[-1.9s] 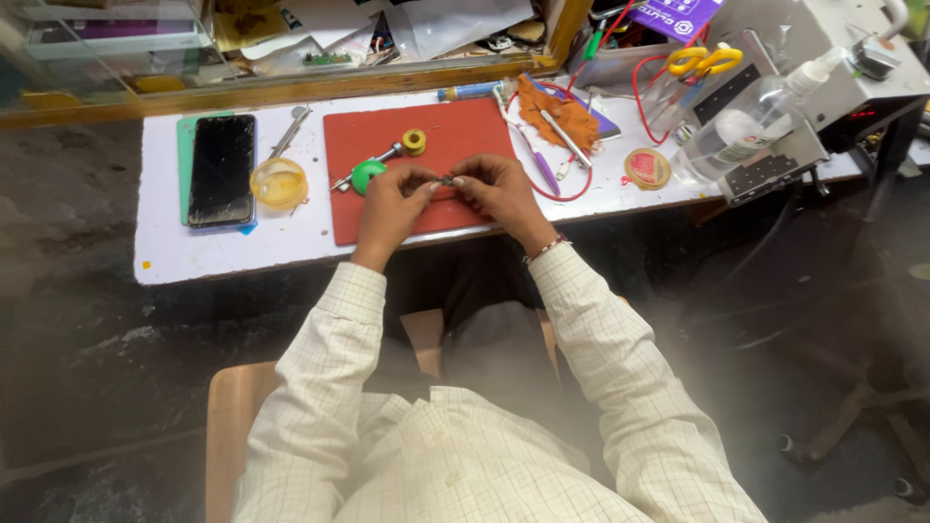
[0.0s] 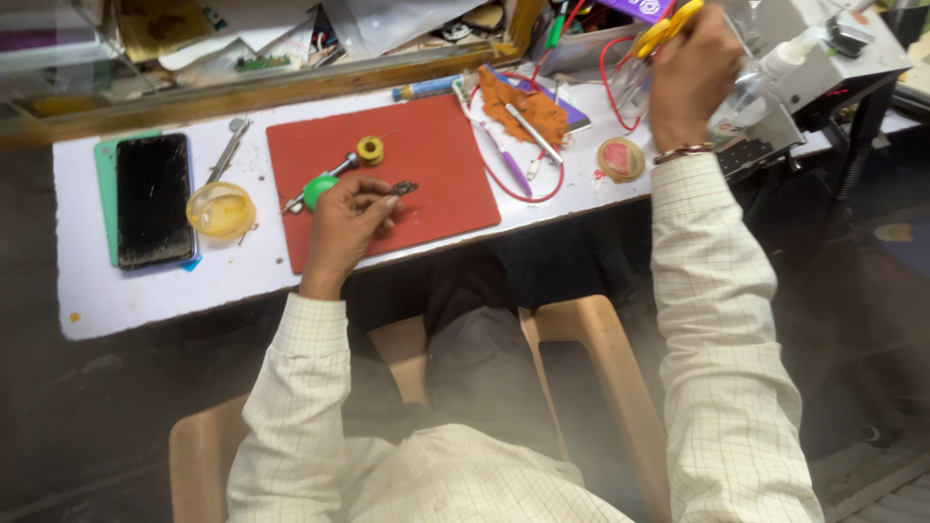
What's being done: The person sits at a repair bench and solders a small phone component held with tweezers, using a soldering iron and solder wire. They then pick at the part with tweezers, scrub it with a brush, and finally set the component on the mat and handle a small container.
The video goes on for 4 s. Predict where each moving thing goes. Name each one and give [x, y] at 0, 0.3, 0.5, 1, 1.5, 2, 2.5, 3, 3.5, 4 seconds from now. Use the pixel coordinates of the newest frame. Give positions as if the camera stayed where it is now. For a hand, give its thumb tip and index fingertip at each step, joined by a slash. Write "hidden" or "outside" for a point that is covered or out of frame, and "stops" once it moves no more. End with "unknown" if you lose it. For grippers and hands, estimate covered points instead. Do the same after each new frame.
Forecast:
blue-handled metal scraper tool: hidden hidden [577, 310] [506, 409] [539, 214] [466, 181] [462, 187] [467, 185] [461, 190] [461, 191]

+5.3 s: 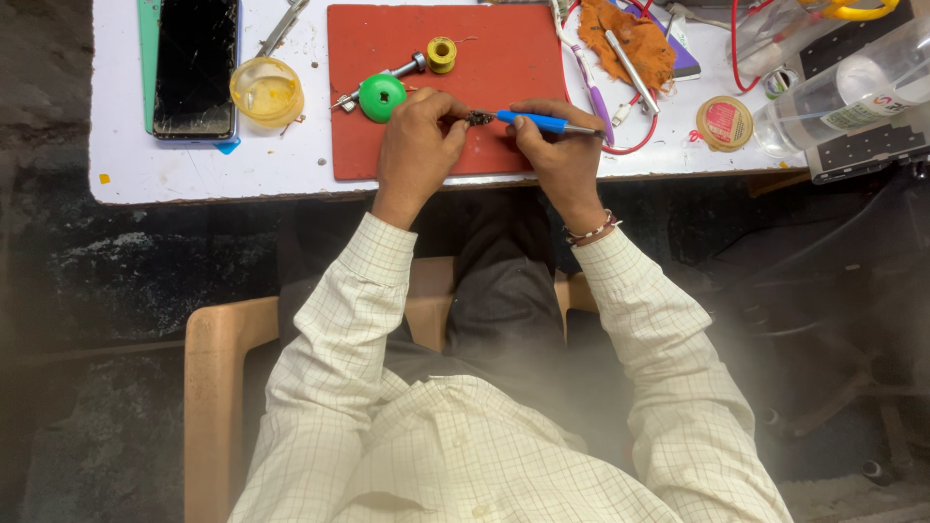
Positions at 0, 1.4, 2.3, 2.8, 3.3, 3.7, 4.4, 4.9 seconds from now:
blue-handled metal scraper tool: [536, 122] [538, 128] [520, 148] [516, 150] [517, 151] [514, 147] [534, 138] [528, 139]
right hand: [520, 118]/[518, 107] [519, 125]/[516, 111] [507, 139]/[505, 121] [503, 142]/[502, 124] [504, 142]/[503, 125] [505, 141]/[502, 123] [518, 133]/[517, 122] [511, 132]/[510, 121]

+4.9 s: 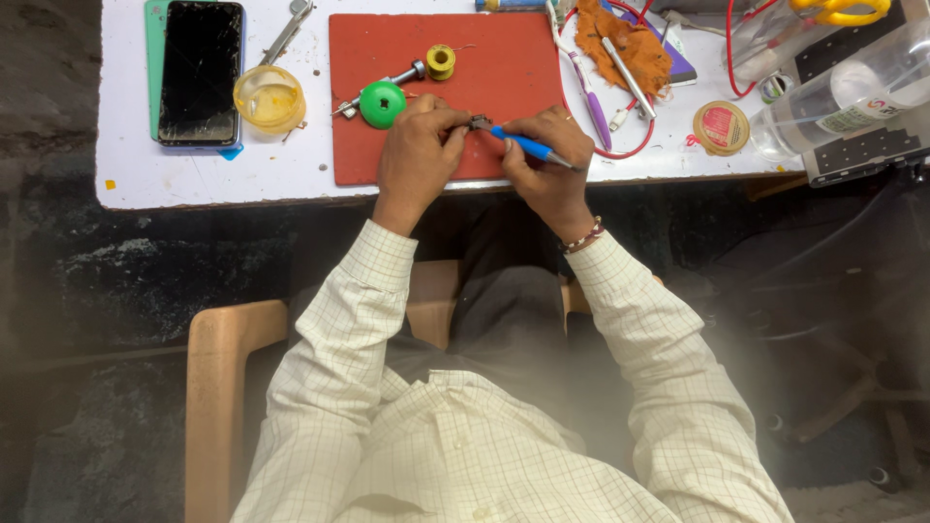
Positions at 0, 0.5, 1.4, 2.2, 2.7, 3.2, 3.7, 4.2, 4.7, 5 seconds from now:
blue-handled metal scraper tool: [526, 144] [529, 141] [529, 140] [524, 140] [525, 140] [523, 140] [526, 142] [524, 142] [544, 127] [532, 133]
right hand: [509, 137]/[508, 126] [514, 136]/[512, 124] [513, 135]/[512, 124] [511, 133]/[512, 122] [511, 137]/[508, 125] [512, 136]/[510, 124] [514, 136]/[513, 124] [514, 136]/[512, 124] [524, 119]/[524, 109] [514, 129]/[514, 117]

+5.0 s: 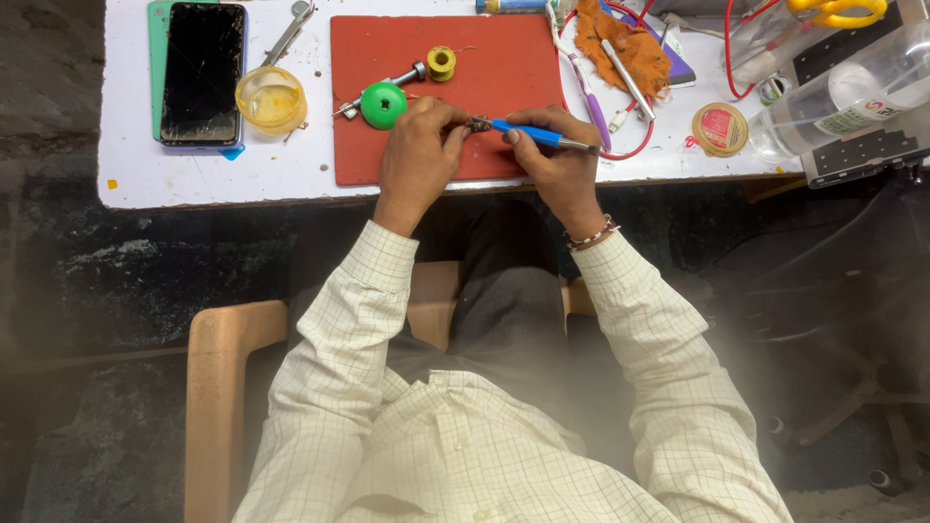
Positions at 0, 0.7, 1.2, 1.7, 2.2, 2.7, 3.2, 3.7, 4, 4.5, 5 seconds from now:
blue-handled metal scraper tool: [532, 134] [537, 138] [591, 118] [549, 127] [546, 136] [536, 132] [536, 132] [599, 99] [565, 110] [573, 111] [565, 111]
left hand: [467, 127]/[463, 120] [466, 128]/[462, 122] [465, 127]/[465, 121] [467, 127]/[465, 121] [468, 128]/[466, 121] [469, 128]/[467, 120] [467, 127]/[467, 120] [454, 125]/[465, 115] [462, 131]/[469, 118] [458, 117]/[462, 110] [459, 117]/[460, 95]
right hand: [514, 130]/[514, 118] [518, 131]/[518, 120] [583, 95]/[575, 102] [555, 129]/[543, 90] [523, 129]/[520, 117] [517, 127]/[522, 119] [518, 127]/[522, 118] [566, 93]/[570, 96] [554, 109]/[549, 69] [564, 99]/[565, 61] [557, 106]/[573, 59]

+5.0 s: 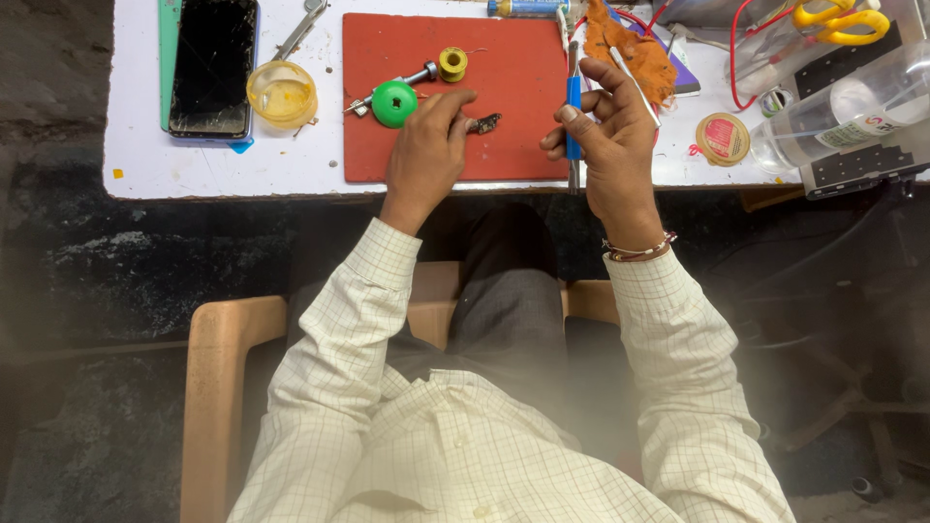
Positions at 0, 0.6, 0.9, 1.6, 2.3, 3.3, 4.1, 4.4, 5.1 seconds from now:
blue-handled metal scraper tool: [574, 116] [576, 118] [576, 117] [557, 115] [559, 109] [540, 141] stops
left hand: [467, 118]/[469, 97] [478, 137]/[481, 106] [475, 125]/[477, 102] [469, 132]/[474, 127] [470, 128]/[474, 124] [469, 127]/[476, 127] [469, 122]/[467, 121] stops
right hand: [566, 110]/[583, 65] [570, 107]/[590, 77] [584, 100]/[574, 74] [567, 109]/[577, 70] [569, 110]/[553, 73] [517, 145]/[518, 131] [519, 138]/[518, 126] stops

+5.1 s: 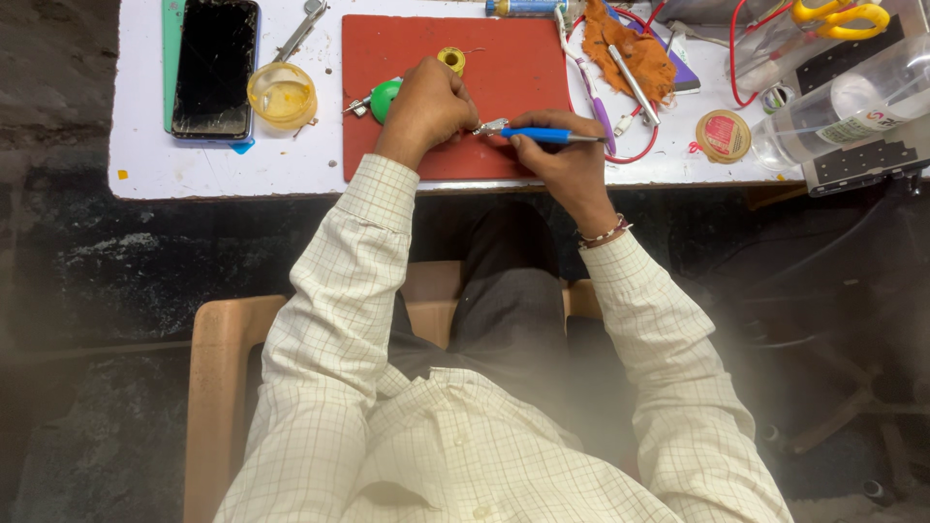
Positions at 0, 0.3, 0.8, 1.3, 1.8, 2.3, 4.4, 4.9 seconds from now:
blue-handled metal scraper tool: [539, 135] [533, 138] [564, 124] [562, 102] [552, 119] [530, 147] hidden hidden
right hand: [516, 135]/[515, 124] [513, 138]/[513, 125] [545, 112]/[537, 116] [548, 109]/[555, 61] [551, 119]/[535, 99] [510, 149]/[509, 133] unknown

